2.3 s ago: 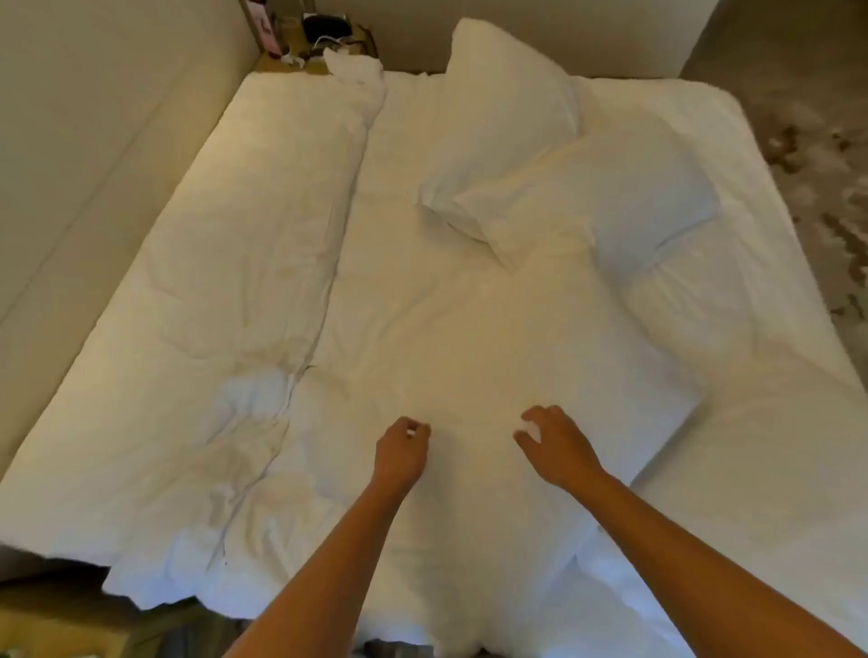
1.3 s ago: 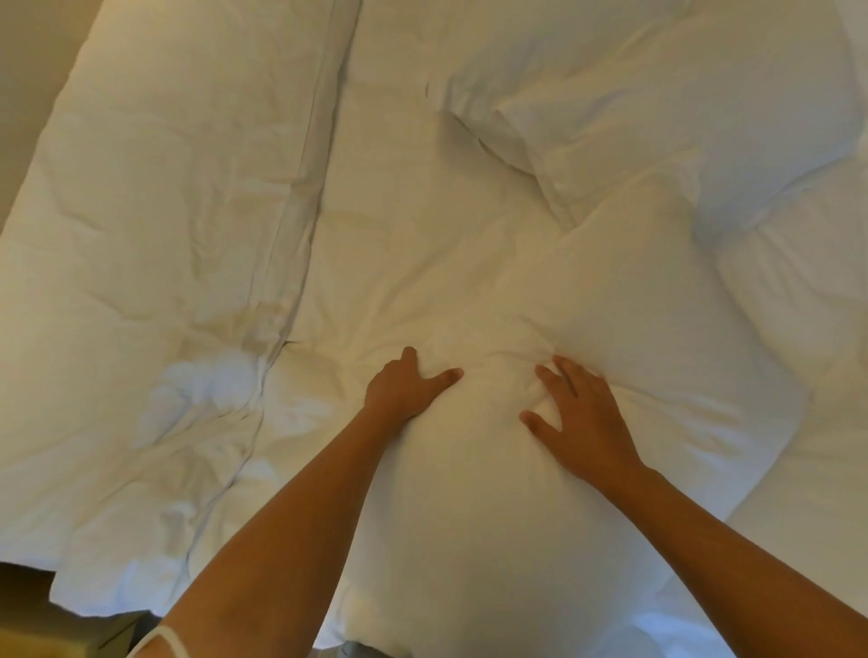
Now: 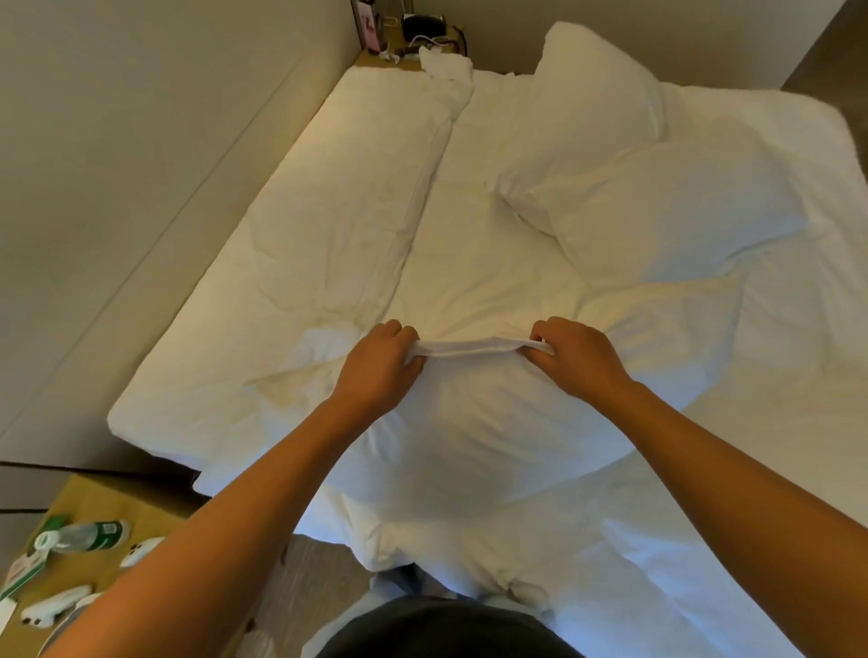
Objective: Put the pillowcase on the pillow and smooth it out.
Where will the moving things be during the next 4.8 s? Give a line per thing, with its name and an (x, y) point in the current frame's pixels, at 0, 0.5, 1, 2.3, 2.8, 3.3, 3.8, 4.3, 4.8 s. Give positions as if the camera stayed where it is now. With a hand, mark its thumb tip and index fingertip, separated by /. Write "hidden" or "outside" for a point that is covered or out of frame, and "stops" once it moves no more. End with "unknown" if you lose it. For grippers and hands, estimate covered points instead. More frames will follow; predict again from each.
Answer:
large white pillow: (502, 407) (493, 406) (494, 404) (508, 407) (458, 375) (239, 314) (219, 402) (240, 379) (256, 337)
left hand: (425, 354)/(411, 352) (416, 334)/(410, 344) (400, 327)/(399, 331) (387, 356)/(378, 376) (303, 251)/(317, 269) outside (89, 354)/(96, 377) (127, 324)/(126, 342) (146, 286)/(146, 300)
right hand: (519, 345)/(544, 354) (575, 312)/(579, 324) (574, 297)/(584, 315) (599, 311)/(611, 331) (611, 204)/(608, 238) (382, 96)/(395, 149) (312, 297)/(322, 321) (341, 285)/(352, 299) (341, 243)/(347, 257)

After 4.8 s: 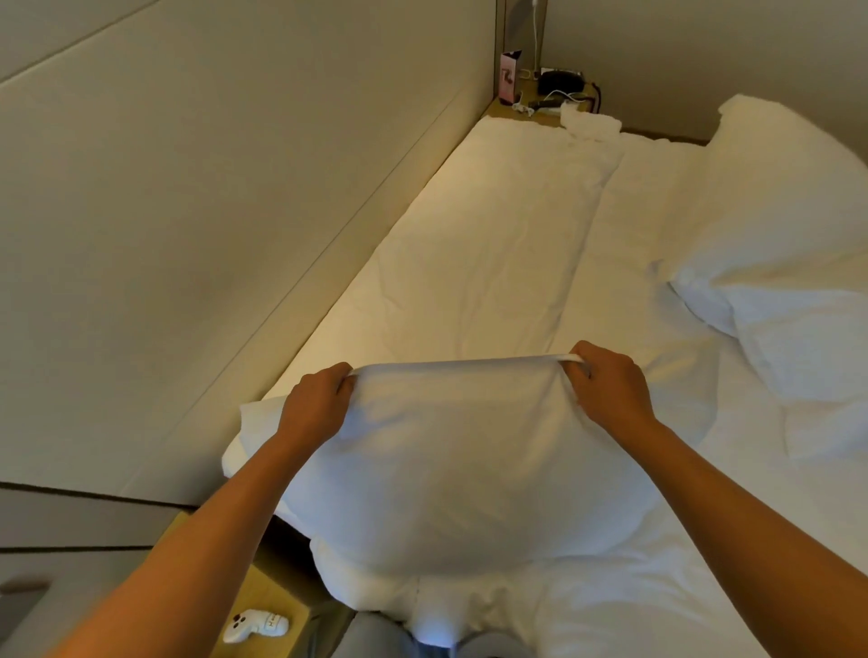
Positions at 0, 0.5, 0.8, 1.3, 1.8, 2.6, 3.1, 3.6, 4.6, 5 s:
large white pillow: (468, 461) (450, 433) (417, 389) (307, 301) (302, 351) (274, 335) (281, 294) (328, 298) (275, 274) (268, 279)
left hand: (347, 376)/(346, 393) (341, 339)/(344, 356) (286, 289)/(294, 309) (157, 289)/(165, 318) (194, 337)/(202, 357) (179, 303)/(192, 317) (171, 272)/(188, 288) (251, 280)/(264, 291) (173, 254)/(180, 270) (214, 280)/(193, 259)
right hand: (571, 358)/(579, 377) (557, 322)/(556, 340) (523, 246)/(523, 271) (403, 186)/(406, 194) (377, 253)/(384, 269) (345, 223)/(358, 237) (341, 153)/(352, 170) (390, 174)/(402, 185) (305, 141)/(315, 161) (305, 236)/(315, 210)

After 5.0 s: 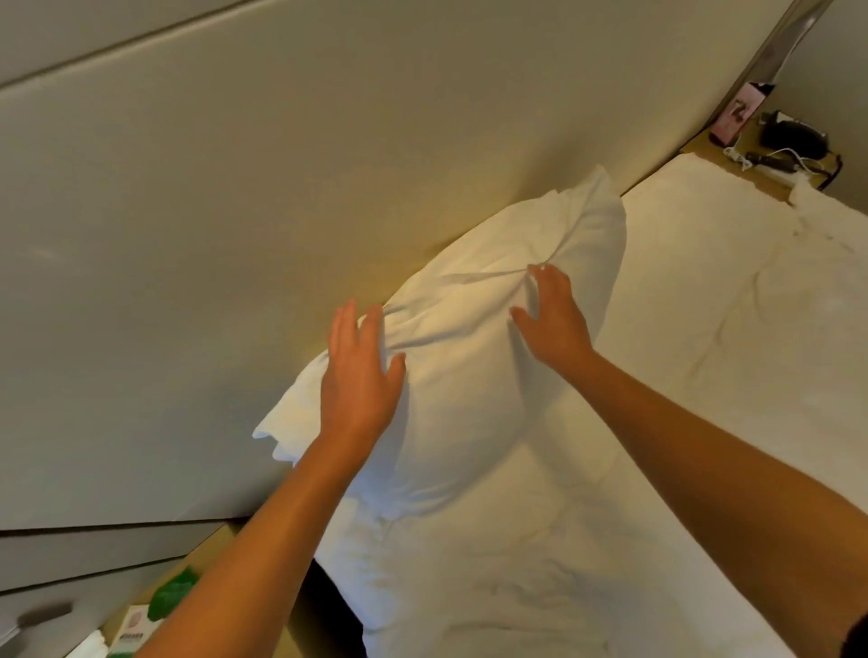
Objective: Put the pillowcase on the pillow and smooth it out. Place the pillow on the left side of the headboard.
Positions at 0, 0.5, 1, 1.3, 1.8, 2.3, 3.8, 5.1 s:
large white pillow: (454, 360) (452, 349) (463, 381) stops
left hand: (398, 353)/(377, 311) (407, 414)/(395, 366) (559, 517)/(552, 470) outside outside outside outside outside
right hand: (513, 305)/(534, 270) (464, 388)/(482, 356) (637, 595)/(650, 582) outside outside outside outside outside

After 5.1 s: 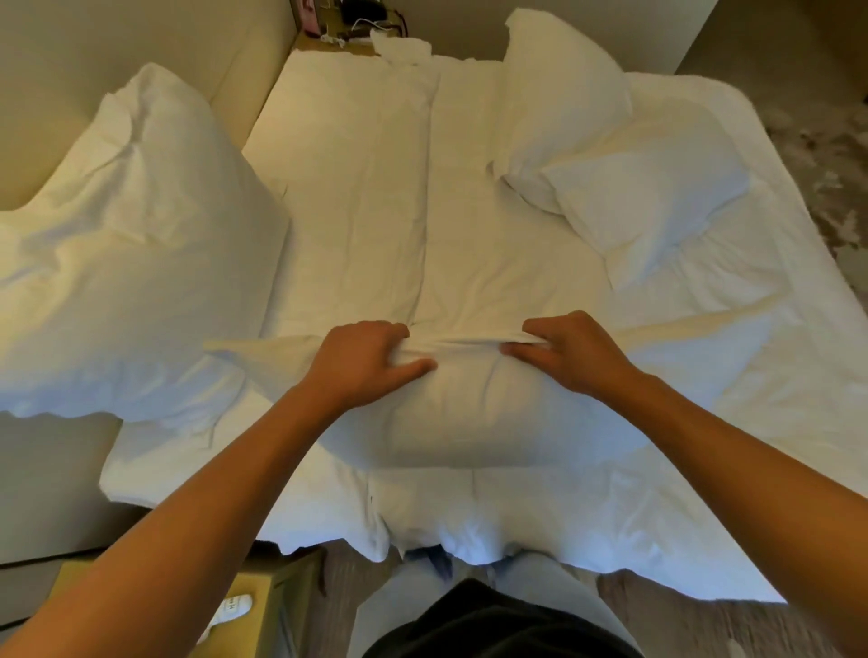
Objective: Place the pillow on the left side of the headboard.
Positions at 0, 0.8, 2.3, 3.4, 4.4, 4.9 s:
white pillow: (495, 393) (507, 400) (532, 388) (353, 393) (339, 377) (336, 365)
left hand: (429, 362)/(397, 355) (420, 344)/(416, 352) (414, 338)/(416, 351) (251, 385)/(258, 406) (216, 373)/(225, 395) (207, 363)/(212, 390)
right hand: (507, 345)/(544, 357) (576, 345)/(580, 358) (588, 306)/(596, 330) (400, 295)/(405, 308) (364, 280)/(368, 287) (368, 265)/(367, 270)

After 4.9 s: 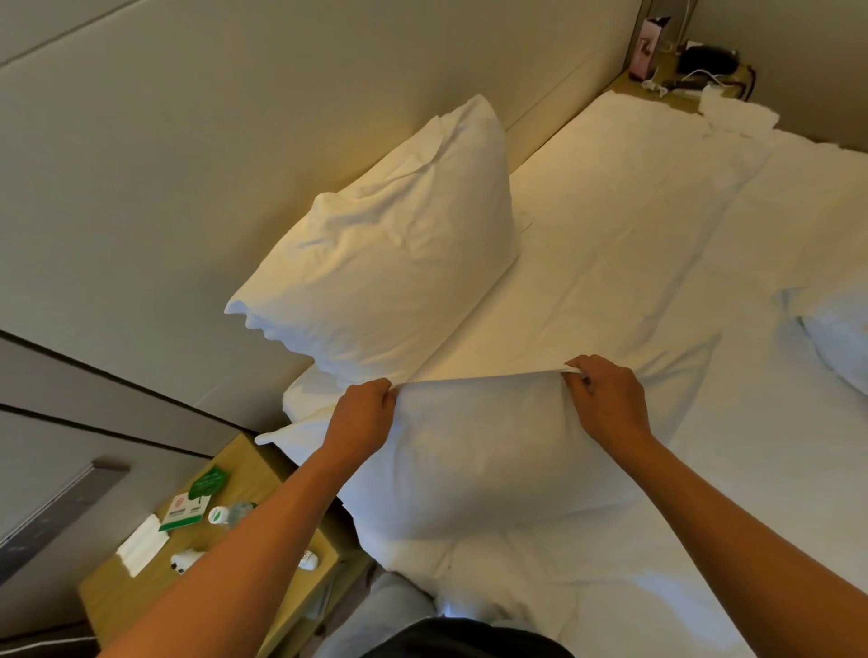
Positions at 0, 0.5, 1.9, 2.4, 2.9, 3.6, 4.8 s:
white pillow: (488, 448) (480, 327) (474, 282) (456, 289) (438, 276) (423, 271) (432, 314)
left hand: (389, 388)/(380, 415) (361, 285)/(361, 313) (419, 292)/(426, 307) (401, 287)/(409, 300) (398, 279)/(396, 280) (392, 344)/(408, 305) (541, 492)/(536, 482)
right hand: (575, 370)/(570, 372) (554, 225)/(551, 228) (533, 214)/(533, 223) (513, 217)/(516, 235) (476, 237)/(489, 209) (444, 298)/(490, 293) (619, 571)/(631, 576)

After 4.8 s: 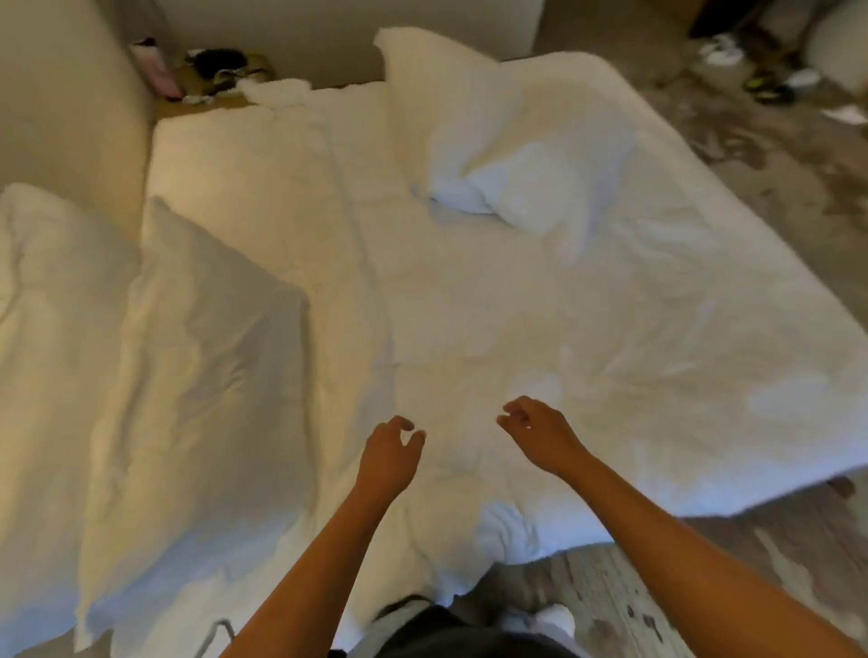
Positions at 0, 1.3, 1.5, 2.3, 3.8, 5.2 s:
left hand: (422, 434)/(414, 432) outside outside outside outside outside
right hand: (499, 420)/(505, 414) outside outside outside outside outside

